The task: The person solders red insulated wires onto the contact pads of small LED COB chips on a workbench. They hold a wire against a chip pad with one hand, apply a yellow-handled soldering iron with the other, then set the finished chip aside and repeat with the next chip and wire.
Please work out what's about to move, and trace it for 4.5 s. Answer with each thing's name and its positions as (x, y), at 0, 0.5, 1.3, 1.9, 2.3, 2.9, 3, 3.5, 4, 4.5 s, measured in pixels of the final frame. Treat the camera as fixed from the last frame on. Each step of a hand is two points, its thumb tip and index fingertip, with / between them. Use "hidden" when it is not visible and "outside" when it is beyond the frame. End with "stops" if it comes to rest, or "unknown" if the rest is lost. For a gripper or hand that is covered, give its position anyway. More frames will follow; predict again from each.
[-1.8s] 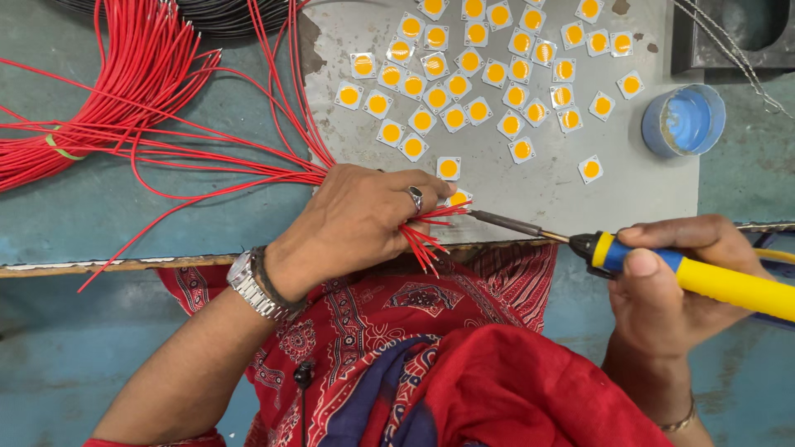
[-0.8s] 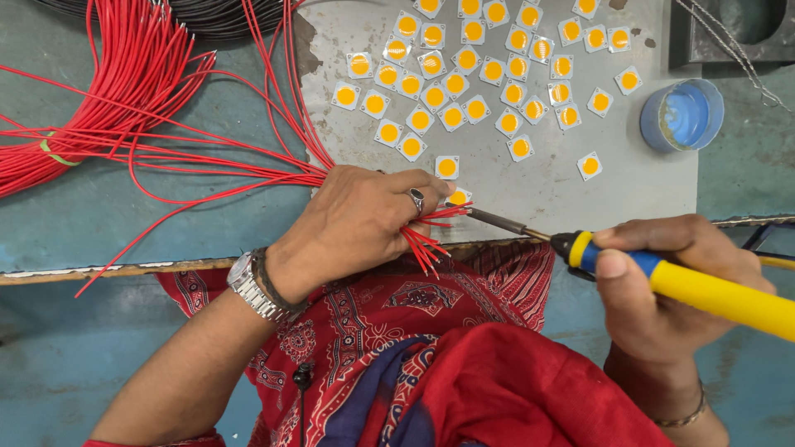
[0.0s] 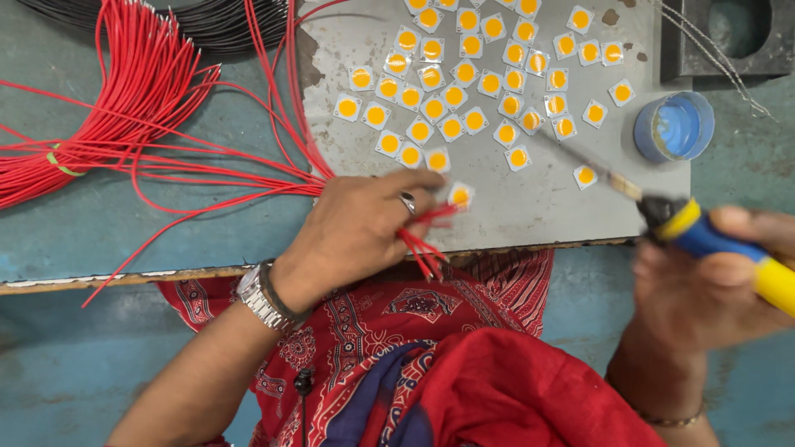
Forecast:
yellow-handled soldering iron: (702, 236) (590, 164) (579, 174) (533, 193) (529, 186) (703, 230) (708, 251) (659, 268) (647, 266) (634, 292)
small bunch of red wires: (317, 187) (312, 185) (339, 193) (336, 192) (338, 197) (346, 197) stops
square yellow LED chip: (461, 196) (437, 150) stops
square yellow LED chip: (518, 158) (525, 179) (510, 195) (481, 207) stops
left hand: (426, 225)/(437, 201) (393, 193)/(417, 162) (438, 239)/(445, 217) (437, 247)/(435, 228) (442, 250)/(443, 227) (441, 243)/(437, 233) (447, 240)/(437, 233) (447, 240)/(445, 229) (441, 243)/(444, 230) (450, 243)/(444, 233)
right hand: (711, 251)/(717, 225) (552, 183)/(563, 167) (517, 209)/(556, 182) (490, 222)/(513, 202) (482, 220)/(511, 194) (720, 268)/(728, 229) (738, 273)/(726, 251) (675, 268)/(674, 266) (660, 254)/(662, 256) (639, 282)/(652, 270)

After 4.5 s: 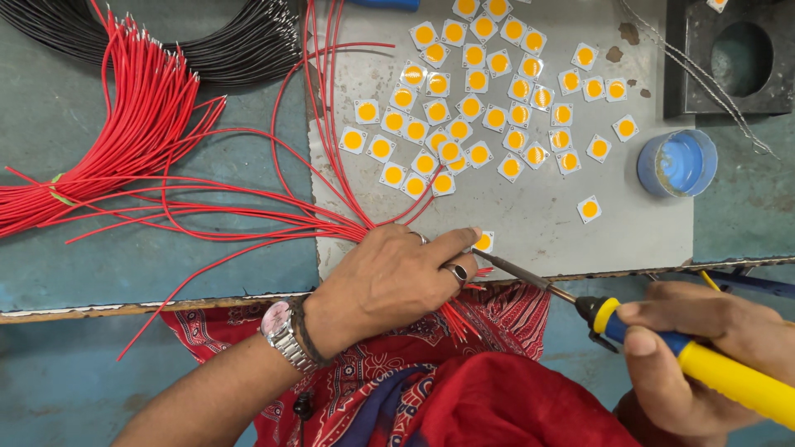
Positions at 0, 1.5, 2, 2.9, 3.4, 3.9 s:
yellow-handled soldering iron: (640, 332) (713, 304) (684, 237) (565, 203) (601, 202) (651, 194)
small bunch of red wires: (352, 231) (353, 230) (326, 226) (256, 252) (213, 258) hidden
square yellow LED chip: (442, 183) (442, 183) (442, 183) (442, 183) (440, 156) hidden
square yellow LED chip: (482, 242) (482, 241) (484, 232) (484, 232) (467, 163) hidden
left hand: (454, 275)/(448, 265) (443, 277)/(443, 264) (414, 267)/(430, 230) (395, 267)/(390, 217) (335, 225)/(345, 209) unknown
right hand: (645, 322)/(658, 309) (759, 330)/(744, 301) (690, 298)/(696, 248) (538, 239)/(553, 213) (571, 239)/(591, 208) (607, 241)/(636, 203)

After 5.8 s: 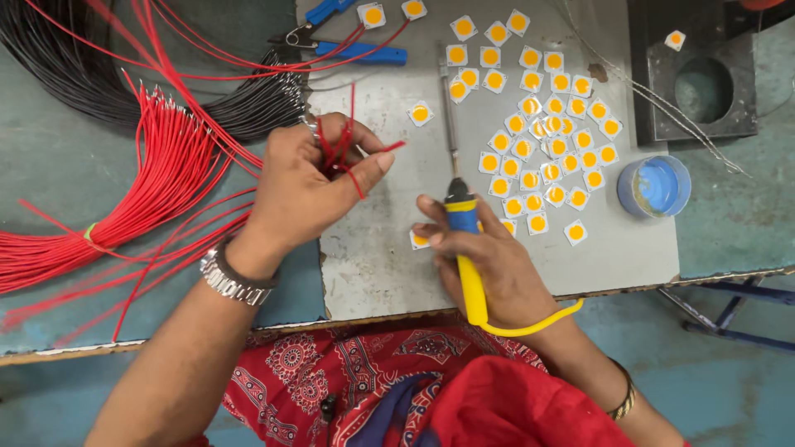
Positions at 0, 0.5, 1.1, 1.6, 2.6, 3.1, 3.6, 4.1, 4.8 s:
yellow-handled soldering iron: (462, 221) (532, 160) (532, 164) (704, 254) (607, 260) (595, 265) (593, 272) (589, 268) (681, 240)
small bunch of red wires: (255, 199) (320, 184) (323, 185) stops
square yellow LED chip: (421, 237) (460, 200) (454, 205) stops
left hand: (388, 159)/(372, 161) (420, 212)/(433, 190) (426, 223)/(439, 203) (421, 222)/(447, 195) (416, 226)/(443, 200) (419, 228)/(434, 205) (422, 223)/(439, 203) (423, 221)/(447, 198) (418, 224)/(437, 204)
right hand: (447, 263)/(448, 242) (467, 212)/(504, 176) (469, 219)/(505, 176) (735, 293)/(719, 248) (606, 249)/(619, 244) (580, 253)/(592, 249) (576, 262)/(590, 255) (577, 259)/(588, 249) (706, 254)/(701, 224)

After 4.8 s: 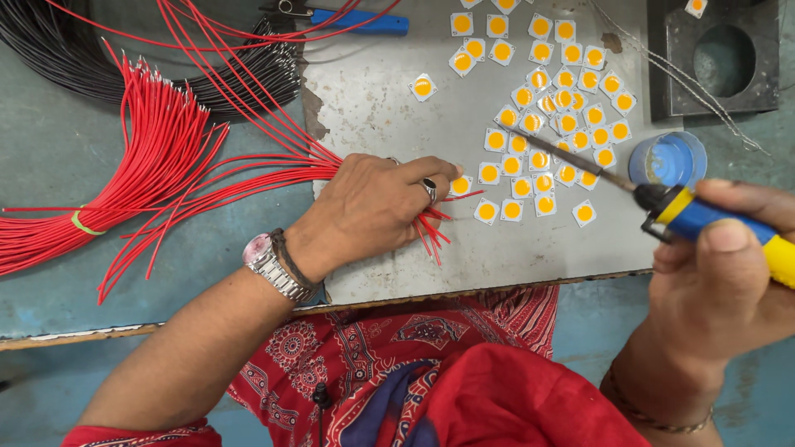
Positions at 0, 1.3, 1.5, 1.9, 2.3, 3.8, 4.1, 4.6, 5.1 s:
yellow-handled soldering iron: (698, 220) (529, 106) (542, 107) (532, 143) (525, 144) (522, 168) (644, 207) (635, 264) (614, 261)
small bunch of red wires: (325, 166) (295, 167) (295, 167) (298, 165) (308, 167) (325, 175) stops
square yellow LED chip: (461, 186) (408, 65) stops
square yellow LED chip: hidden hidden (459, 176) (455, 192) (461, 186) (458, 199) stops
left hand: (420, 205)/(440, 184) (403, 168)/(414, 138) (415, 177)/(412, 158) (420, 184)/(417, 173) (421, 206)/(421, 195) (415, 230)/(426, 206) (412, 222)/(425, 204) (411, 220)/(413, 214) (411, 220)/(404, 222)
right hand: (727, 234)/(719, 202) (467, 174)/(493, 123) (478, 168)/(503, 126) (461, 202)/(502, 160) (468, 200)/(493, 164) (486, 207)/(496, 183) (635, 236)/(659, 189) (622, 260)/(640, 255) (591, 248)/(608, 241)

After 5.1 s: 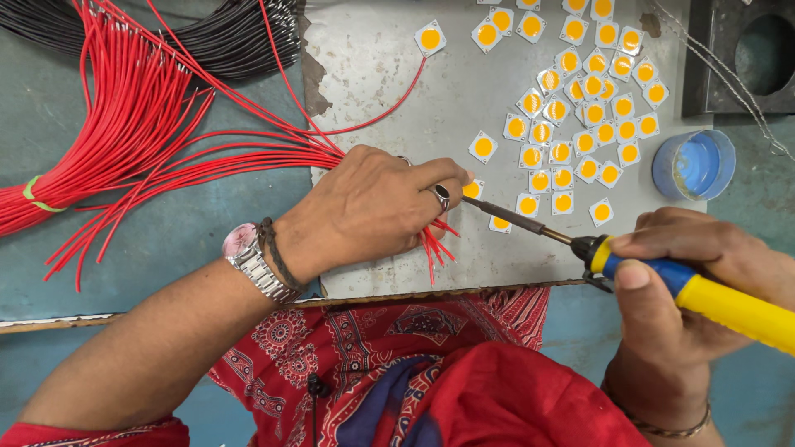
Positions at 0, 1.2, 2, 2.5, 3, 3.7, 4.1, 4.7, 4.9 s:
yellow-handled soldering iron: (643, 271) (631, 277) (731, 246) (527, 110) (548, 118) (542, 129) (580, 149) (671, 249) (657, 249)
small bunch of red wires: (328, 155) (329, 157) (321, 153) (267, 147) (316, 158) (319, 147) stops
square yellow LED chip: (472, 189) (472, 190) (473, 179) outside outside stops
square yellow LED chip: (482, 147) (482, 147) (482, 147) (487, 147) (481, 159) (478, 169) (474, 175) stops
left hand: (416, 210)/(408, 211) (424, 208)/(426, 203) (429, 202)/(433, 181) (410, 108)/(412, 79) (438, 190)/(458, 169) (444, 194)/(447, 177) (436, 201)/(442, 178) (434, 198)/(437, 182) (430, 196)/(443, 178)
right hand: (620, 256)/(636, 248) (606, 256)/(628, 245) (732, 263)/(750, 206) (496, 165)/(500, 131) (483, 181)/(514, 132) (477, 186)/(507, 142) (524, 186)/(547, 158) (693, 256)/(693, 247) (648, 249)/(662, 244)

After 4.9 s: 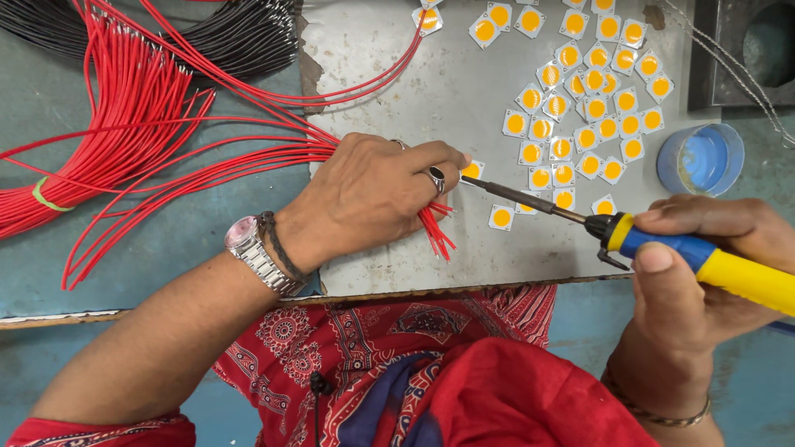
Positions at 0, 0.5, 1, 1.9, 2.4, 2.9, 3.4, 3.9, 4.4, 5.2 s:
yellow-handled soldering iron: (658, 246) (646, 245) (637, 258) (696, 234) (569, 118) (536, 105) (533, 113) (693, 185) (654, 229) (638, 220)
small bunch of red wires: (323, 148) (324, 147) (325, 147) (319, 147) (276, 139) (307, 140) (313, 138) stops
square yellow LED chip: (471, 170) (471, 170) (471, 172) (472, 167) outside outside stops
square yellow LED chip: (515, 123) (515, 123) (515, 123) (515, 123) (487, 146) (482, 144) (474, 153) stops
left hand: (429, 193)/(442, 176) (427, 192)/(442, 176) (429, 195)/(440, 182) (429, 186)/(432, 168) (426, 113)/(421, 88) (434, 171)/(436, 146) (434, 185)/(443, 157) (438, 180)/(448, 156) (447, 176)/(454, 153) (440, 175)/(453, 154)
right hand: (649, 246)/(664, 241) (626, 245)/(644, 238) (614, 245)/(637, 237) (674, 252)/(695, 195) (524, 158)/(545, 123) (483, 162)/(506, 120) (481, 166)/(503, 128) (682, 210)/(709, 172) (672, 220)/(667, 216) (630, 195)/(637, 191)

